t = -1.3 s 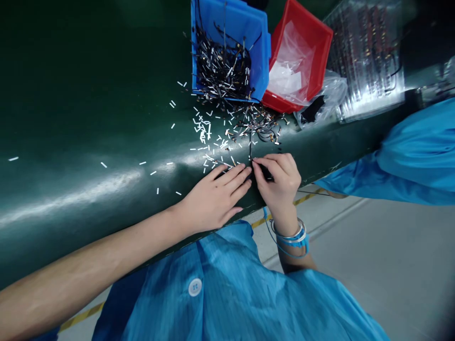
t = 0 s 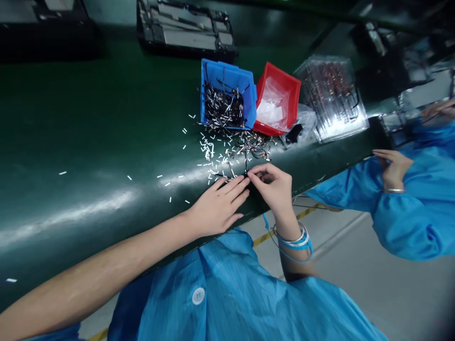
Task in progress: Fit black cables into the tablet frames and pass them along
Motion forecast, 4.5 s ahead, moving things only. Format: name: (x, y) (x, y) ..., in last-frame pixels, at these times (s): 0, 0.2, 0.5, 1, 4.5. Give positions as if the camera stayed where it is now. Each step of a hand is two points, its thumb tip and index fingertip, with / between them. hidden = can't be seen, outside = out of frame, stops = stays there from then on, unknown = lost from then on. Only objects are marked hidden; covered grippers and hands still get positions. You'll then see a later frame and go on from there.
black tablet frame with silver panels: (39, 21) (39, 21) (39, 21) (39, 21) outside
thin black cable: (246, 165) (248, 159) (241, 162) (208, 146) hidden
left hand: (243, 214)/(249, 192) (233, 181)/(241, 169) (229, 167)/(230, 166) (211, 148)/(221, 159) outside
right hand: (250, 172)/(249, 174) (259, 161)/(254, 161) (251, 147)/(244, 151) (213, 141)/(207, 145) unknown

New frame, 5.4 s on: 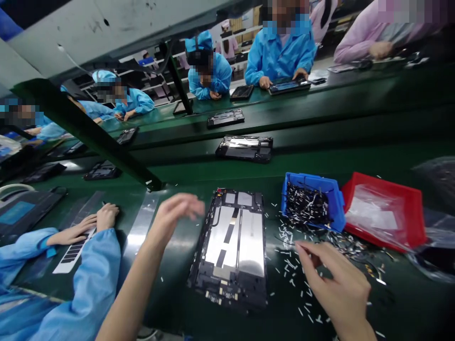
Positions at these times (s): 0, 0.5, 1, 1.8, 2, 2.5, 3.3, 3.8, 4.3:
black tablet frame with silver panels: (245, 148) (246, 148) (246, 148) (231, 256) (238, 266) (256, 277) stops
thin black cable: hidden hidden hidden (279, 248) (277, 251) (210, 268) (216, 254) (218, 250) (220, 250)
right hand: (299, 244)/(296, 247) (305, 241)/(298, 240) (302, 242)/(300, 241) (278, 249)/(279, 250) (278, 249)/(279, 254) (207, 261)/(220, 268) (215, 247)/(221, 256) (218, 247)/(221, 250) (221, 247)/(222, 250)

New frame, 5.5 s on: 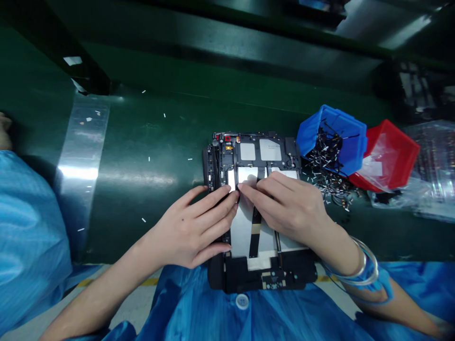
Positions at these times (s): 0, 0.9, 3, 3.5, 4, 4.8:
black tablet frame with silver panels: (263, 210) (247, 207) (128, 36) stops
thin black cable: hidden hidden (335, 209) (346, 197) (335, 199) (322, 195)
left hand: (232, 245)/(236, 212) (234, 276)/(224, 222) (310, 116)/(311, 105) (341, 196)/(338, 209) (331, 205)/(339, 207) (312, 201)/(318, 206)
right hand: (254, 193)/(242, 187) (296, 225)/(292, 200) (333, 224)/(325, 227) (370, 206)/(357, 201) (350, 203)/(342, 203) (347, 200)/(334, 198)

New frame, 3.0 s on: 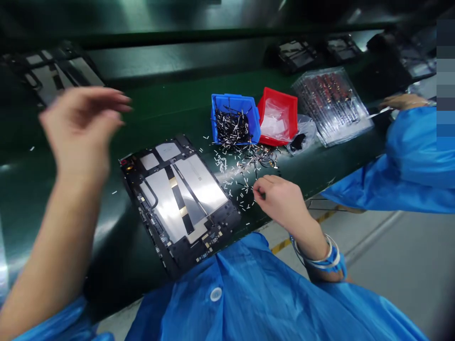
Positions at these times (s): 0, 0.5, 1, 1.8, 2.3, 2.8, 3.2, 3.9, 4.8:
thin black cable: (255, 175) (234, 169) (226, 174) (223, 174) (192, 200) (154, 204) (153, 201) (154, 199) (152, 194)
left hand: (155, 126)/(163, 113) (231, 169)/(233, 180) (222, 181)/(233, 179) (216, 183)/(221, 185) (138, 212)/(145, 201) (140, 245)/(146, 223) (132, 238)/(150, 219) (159, 237)/(158, 211) (160, 232)/(162, 207)
right hand: (258, 188)/(255, 193) (242, 170)/(237, 169) (230, 174)/(225, 177) (237, 170)/(230, 173) (187, 186)/(180, 186) (139, 204)/(138, 193) (140, 194)/(144, 191) (142, 191)/(150, 190) (159, 185)/(148, 183)

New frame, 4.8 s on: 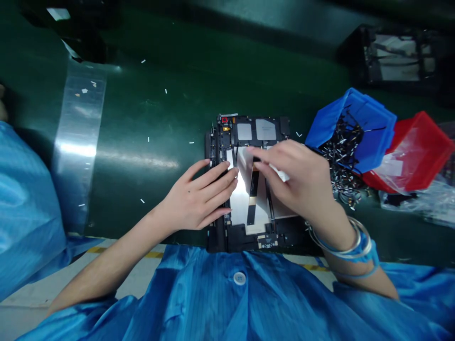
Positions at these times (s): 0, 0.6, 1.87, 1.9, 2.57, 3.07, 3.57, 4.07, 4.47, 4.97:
black tablet frame with silver panels: (396, 59) (396, 59) (396, 59) (396, 59) (396, 59) (396, 59) (396, 59) (396, 59) (317, 28) (336, 27)
thin black cable: hidden hidden hidden hidden (324, 202) (334, 197) (322, 200) (337, 183) (353, 174) (350, 186)
left hand: (232, 208)/(237, 183) (221, 209)/(229, 179) unknown
right hand: (255, 162)/(241, 152) (296, 177)/(288, 156) (330, 212)/(320, 213) (331, 211)/(321, 213) (330, 210)/(318, 205) (351, 209)/(340, 198) (338, 205)/(326, 202) (342, 189)/(333, 185) (352, 183)/(357, 173) (357, 185)/(349, 189)

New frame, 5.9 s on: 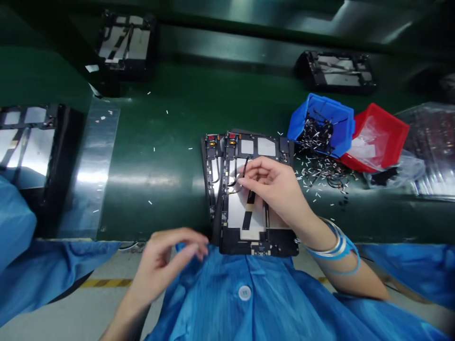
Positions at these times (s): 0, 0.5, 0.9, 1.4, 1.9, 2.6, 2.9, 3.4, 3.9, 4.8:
black tablet frame with silver panels: (259, 194) (259, 194) (259, 194) (259, 194) (259, 194) (256, 192) (253, 180) (199, 62) (190, 39) (214, 15)
thin black cable: (238, 185) (234, 184) (236, 180) (236, 180) (237, 178) (235, 179) (234, 158) hidden hidden hidden
thin black cable: hidden hidden hidden hidden hidden hidden hidden hidden (347, 137) (312, 158)
left hand: (202, 241)/(211, 246) (221, 213)/(225, 192) (231, 213)/(229, 191) (233, 215)/(234, 188) (231, 213)/(235, 190) (219, 218)/(225, 191) (226, 227)/(216, 179) (181, 74)/(170, 52) (197, 59)/(177, 30) (321, 164)/(306, 173)
right hand: (237, 179)/(240, 173) (236, 176)/(235, 176) (235, 172)/(239, 175) (235, 171)/(238, 174) (252, 181)/(239, 175) (289, 192)/(292, 177) (284, 188)/(285, 165) (337, 139)/(325, 140) (356, 132)/(344, 134) (321, 156)/(306, 161)

